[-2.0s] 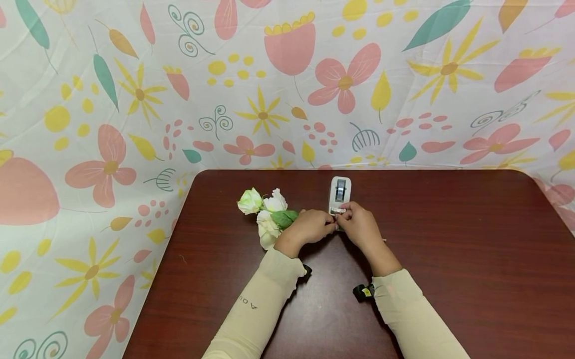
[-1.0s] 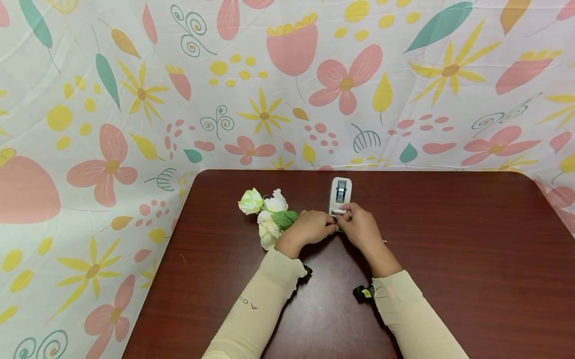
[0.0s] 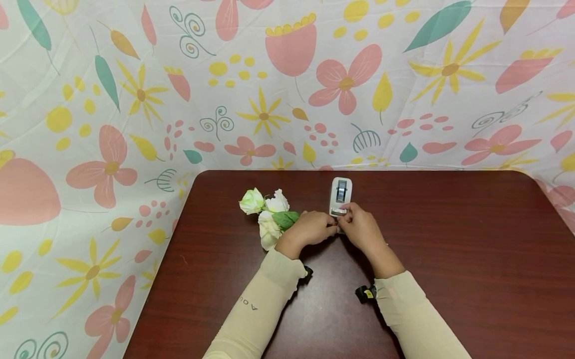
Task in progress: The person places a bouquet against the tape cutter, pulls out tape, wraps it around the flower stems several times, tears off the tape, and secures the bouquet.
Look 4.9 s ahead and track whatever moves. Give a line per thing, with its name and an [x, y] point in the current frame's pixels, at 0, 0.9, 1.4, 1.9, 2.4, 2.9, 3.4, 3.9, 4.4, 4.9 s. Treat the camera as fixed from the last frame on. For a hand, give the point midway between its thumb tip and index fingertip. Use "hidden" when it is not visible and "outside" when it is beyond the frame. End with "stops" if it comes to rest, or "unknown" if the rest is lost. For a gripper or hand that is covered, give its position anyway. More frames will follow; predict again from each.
bouquet of white, pink and green flowers: [282, 218] [281, 219] [280, 217] [278, 211] [278, 197] [293, 159] [305, 137] [301, 134] stops
left hand: [346, 232] [346, 232] [345, 231] [343, 224] [343, 202] [335, 183] [341, 187] [348, 190] stops
right hand: [351, 213] [356, 206] [360, 206] [351, 225] [352, 226] [356, 208] [357, 203] [353, 207] stops

